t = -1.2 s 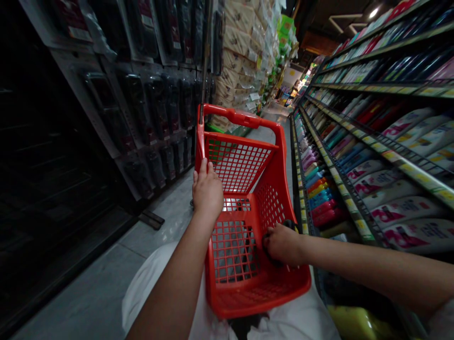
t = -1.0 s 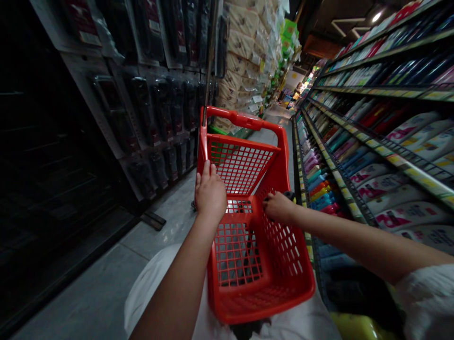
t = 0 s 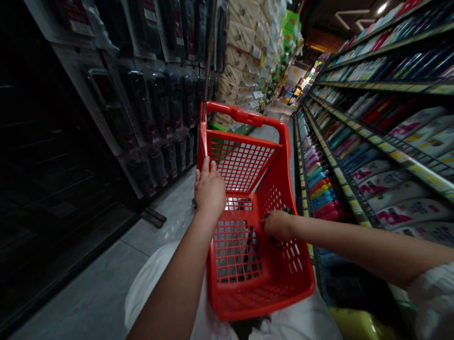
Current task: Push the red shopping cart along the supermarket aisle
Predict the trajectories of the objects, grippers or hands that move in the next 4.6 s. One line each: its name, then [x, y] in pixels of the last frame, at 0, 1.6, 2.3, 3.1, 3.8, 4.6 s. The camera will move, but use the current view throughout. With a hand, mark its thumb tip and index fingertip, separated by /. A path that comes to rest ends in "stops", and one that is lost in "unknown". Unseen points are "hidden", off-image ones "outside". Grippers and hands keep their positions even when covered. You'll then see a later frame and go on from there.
small red shopping cart: [248, 210] [248, 207] [235, 201] stops
dark gray cleaning cloth: [270, 225] [271, 274] [265, 241] [261, 171] [260, 191] [242, 203]
left hand: [218, 181]/[224, 176] [217, 181]/[224, 176] [204, 179]/[209, 175] [204, 179]/[211, 176] [204, 178]/[212, 174] [206, 181]/[215, 177]
right hand: [275, 242]/[270, 239] [273, 282]/[267, 283] [267, 255]/[262, 254] [263, 178]/[259, 175] [258, 195]/[257, 197] [243, 222]/[239, 219]

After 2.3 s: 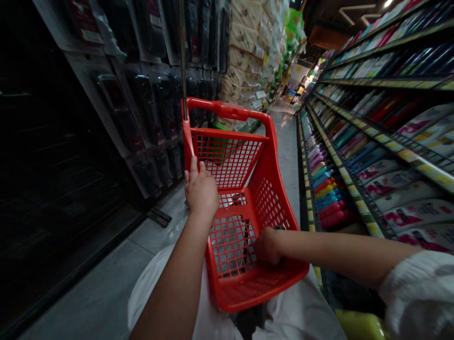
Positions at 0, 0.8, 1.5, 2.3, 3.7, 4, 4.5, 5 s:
dark gray cleaning cloth: [270, 241] [265, 170] [264, 191] [246, 203] [228, 216] [226, 216] [223, 216] [240, 202]
right hand: [272, 255]/[266, 253] [267, 177]/[263, 175] [262, 195]/[261, 197] [247, 221]/[243, 218] [230, 232]/[226, 209] unknown

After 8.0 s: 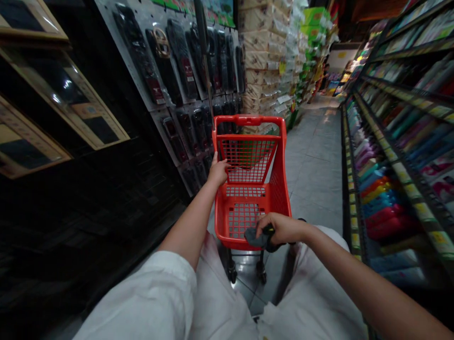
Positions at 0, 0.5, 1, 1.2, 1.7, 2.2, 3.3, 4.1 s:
small red shopping cart: [250, 187] [248, 184] [252, 184] [254, 186] [263, 186] [251, 180] stops
dark gray cleaning cloth: [260, 237] [226, 232] [271, 231] [279, 230] [297, 185] [261, 190] [371, 147] [324, 140]
left hand: [225, 171]/[232, 163] [217, 198]/[214, 183] [219, 194]/[219, 179] [223, 192]/[223, 177] [232, 178]/[229, 169] [249, 193]/[246, 193] [249, 196]/[240, 206] [286, 186]/[278, 195]
right hand: [268, 245]/[252, 244] [239, 240]/[223, 235] [282, 236]/[278, 241] [286, 228]/[284, 233] [306, 185]/[299, 188] [265, 195]/[255, 190] [369, 156]/[361, 142] [324, 145]/[320, 138]

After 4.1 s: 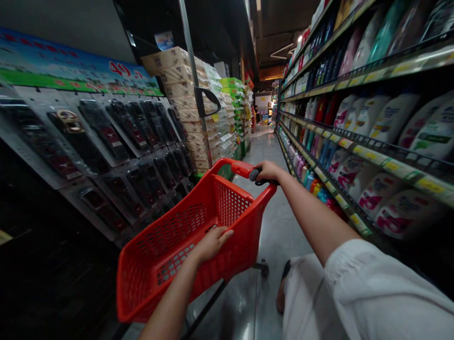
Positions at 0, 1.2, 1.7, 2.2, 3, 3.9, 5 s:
dark gray cleaning cloth: [257, 175] [271, 177] [254, 197] [288, 183] [272, 179] [255, 198] [241, 209]
left hand: [234, 231]/[232, 241] [236, 228]/[232, 240] [238, 222]/[235, 232] [238, 222]/[235, 233] [238, 223]/[236, 234] [238, 219]/[235, 231] [235, 216]/[236, 228]
right hand: [258, 179]/[254, 173] [274, 171]/[272, 169] [253, 199]/[253, 187] [298, 172]/[291, 171] [264, 182]/[276, 172] [258, 205]/[251, 193] [244, 215]/[235, 210]

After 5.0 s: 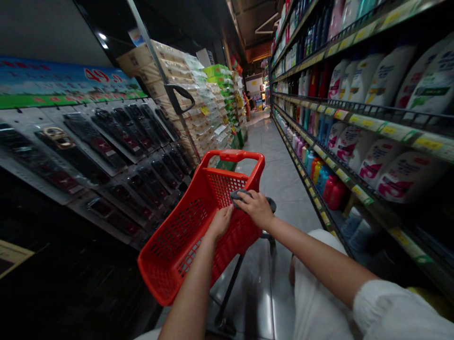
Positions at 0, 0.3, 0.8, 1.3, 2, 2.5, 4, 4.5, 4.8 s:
dark gray cleaning cloth: [240, 197] [250, 185] [254, 176] [259, 202] [251, 200] [249, 217] [238, 206] [243, 202] [239, 204]
left hand: [234, 205]/[237, 216] [234, 204]/[236, 217] [232, 203]/[235, 217] [236, 204]/[237, 215] [228, 209]/[231, 218] [222, 217]/[224, 227] [230, 206]/[227, 217] [233, 203]/[231, 215] [232, 203]/[229, 215]
right hand: [243, 203]/[235, 199] [248, 193]/[240, 187] [259, 184]/[250, 172] [256, 203]/[261, 190] [249, 205]/[256, 189] [248, 217]/[256, 200] [239, 214]/[237, 196] [247, 210]/[240, 194] [244, 214]/[236, 198]

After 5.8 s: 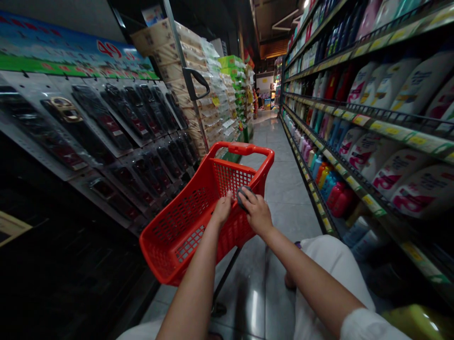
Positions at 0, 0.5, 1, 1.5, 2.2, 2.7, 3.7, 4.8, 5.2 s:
dark gray cleaning cloth: [244, 196] [263, 183] [253, 206] [261, 195] [259, 202] [254, 211] [227, 226] [253, 211] [257, 177]
left hand: [232, 190]/[234, 207] [234, 192]/[232, 208] [240, 199]/[238, 209] [240, 201]/[236, 212] [239, 200]/[237, 210] [237, 200]/[234, 210] [239, 196]/[230, 207] stops
right hand: [251, 209]/[238, 193] [262, 193]/[262, 175] [257, 213]/[254, 196] [258, 200]/[265, 185] [256, 206]/[264, 191] [251, 210]/[261, 198] [231, 238]/[222, 221] [256, 215]/[248, 203] [259, 187]/[256, 171]

